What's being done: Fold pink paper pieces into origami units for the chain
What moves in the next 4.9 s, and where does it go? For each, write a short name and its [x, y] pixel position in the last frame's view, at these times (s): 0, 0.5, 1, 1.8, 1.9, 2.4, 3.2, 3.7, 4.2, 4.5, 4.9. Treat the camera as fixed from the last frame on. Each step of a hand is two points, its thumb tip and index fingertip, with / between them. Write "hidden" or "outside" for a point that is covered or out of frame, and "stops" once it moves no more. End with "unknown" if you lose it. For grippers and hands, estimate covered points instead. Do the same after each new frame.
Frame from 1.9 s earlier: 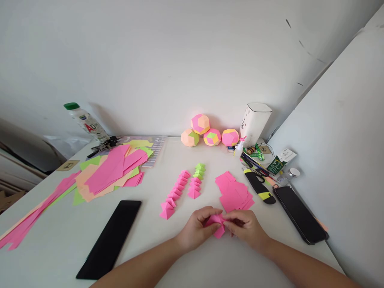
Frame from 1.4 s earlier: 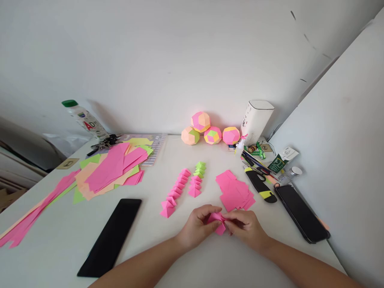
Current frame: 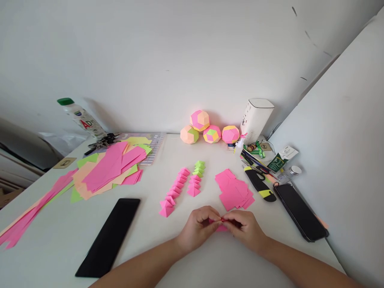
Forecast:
left hand: [221, 222]/[220, 225] [221, 222]/[221, 226] [222, 223]/[213, 228] [221, 222]/[217, 230] [222, 222]/[217, 229] [218, 214]/[216, 210] [221, 221]/[222, 215] stops
right hand: [223, 220]/[220, 224] [226, 222]/[224, 229] [226, 224]/[226, 233] [226, 218]/[230, 227] [226, 218]/[228, 224] [225, 220]/[229, 228] [225, 219]/[221, 214] stops

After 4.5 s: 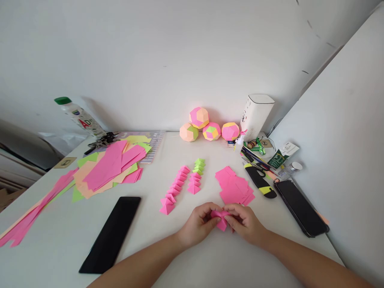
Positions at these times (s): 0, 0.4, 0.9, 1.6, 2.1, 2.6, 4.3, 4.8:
left hand: [222, 218]/[223, 215] [222, 217]/[222, 214] [222, 219]/[223, 213] [222, 218]/[221, 217] [222, 219]/[221, 222] [221, 221]/[222, 223] [226, 222]/[216, 222] [229, 224]/[214, 224]
right hand: [225, 216]/[221, 212] [225, 216]/[220, 212] [226, 217]/[220, 214] [225, 219]/[222, 220] [224, 218]/[223, 221] [224, 219]/[225, 223] unknown

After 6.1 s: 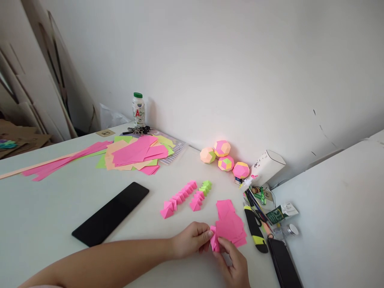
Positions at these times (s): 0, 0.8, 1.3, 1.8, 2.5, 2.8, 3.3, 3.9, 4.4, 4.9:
folded pink origami unit: [214, 239] [216, 241] [212, 247] [212, 249] [215, 245] [216, 245] [212, 254] [211, 250] [213, 247] [215, 245]
left hand: [215, 232]/[207, 247] [217, 238]/[207, 251] [217, 239]/[211, 248] [218, 242]/[211, 249] [216, 246]/[213, 249] [215, 238]/[213, 254] [216, 240]/[209, 252] [217, 242]/[211, 255] [210, 246]/[216, 257] [210, 245]/[218, 243]
right hand: [218, 252]/[217, 240] [219, 253]/[217, 246] [218, 255]/[213, 258] [217, 259]/[211, 249] [217, 256]/[214, 244] [218, 257]/[214, 243] [217, 261]/[210, 251] [216, 260]/[206, 255] [216, 249]/[213, 248] [217, 244]/[215, 240]

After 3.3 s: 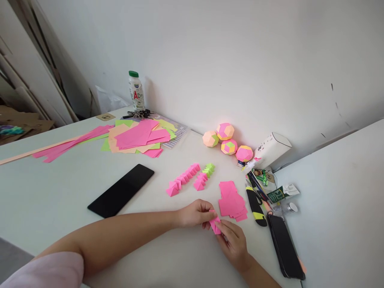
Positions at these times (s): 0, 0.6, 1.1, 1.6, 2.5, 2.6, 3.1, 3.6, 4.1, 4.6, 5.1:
folded pink origami unit: [215, 226] [215, 222] [216, 220] [219, 218] [217, 219] [217, 219] [218, 218] [219, 219] [220, 218] [221, 217] [217, 220]
left hand: [219, 215]/[213, 224] [220, 216]/[214, 226] [214, 219]/[219, 228] [214, 218]/[221, 217] [211, 222]/[222, 212] [212, 222]/[223, 215] [216, 223]/[208, 225] [217, 226]/[210, 228] [220, 220]/[213, 226] [219, 215]/[212, 225] [219, 213]/[214, 224]
right hand: [220, 231]/[214, 223] [220, 230]/[210, 226] [219, 222]/[216, 221] [220, 218]/[219, 215] [218, 219]/[220, 227] [218, 219]/[220, 228] [218, 220]/[218, 228] [219, 224]/[216, 226] [218, 224]/[218, 228] [222, 220]/[222, 221] [219, 225]/[215, 227]

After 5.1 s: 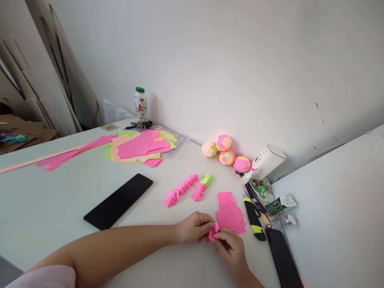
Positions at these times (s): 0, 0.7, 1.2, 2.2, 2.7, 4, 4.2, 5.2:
left hand: [217, 225]/[211, 237] [212, 238]/[218, 238] [215, 233]/[222, 227] [210, 234]/[220, 223] [215, 234]/[216, 230] [212, 241]/[222, 234] [214, 239]/[223, 234] [210, 240]/[224, 227]
right hand: [217, 238]/[212, 240] [216, 234]/[214, 237] [219, 232]/[217, 232] [221, 235]/[223, 243] [219, 231]/[218, 238] [217, 237]/[213, 238] [217, 236]/[216, 239] [216, 242]/[211, 236]

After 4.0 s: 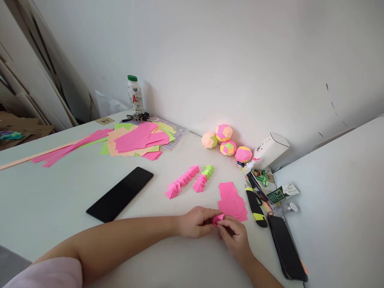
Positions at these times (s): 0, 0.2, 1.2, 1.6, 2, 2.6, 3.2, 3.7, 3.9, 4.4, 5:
folded pink origami unit: [218, 219] [218, 220] [219, 224] [218, 220] [215, 222] [218, 216] [218, 214] [197, 199] [194, 192] stops
left hand: [215, 229]/[224, 223] [216, 228]/[225, 223] [213, 228]/[226, 217] [216, 224]/[225, 215] [220, 216]/[222, 213] [216, 214]/[221, 220] [211, 220]/[220, 217] unknown
right hand: [220, 225]/[215, 227] [219, 224]/[219, 227] [219, 230]/[214, 225] [219, 229]/[218, 222] [222, 226]/[216, 224] [222, 221]/[218, 219] [222, 217]/[221, 222] [203, 200]/[202, 207] [199, 193]/[198, 199] [201, 193]/[198, 193] [229, 211]/[230, 201]

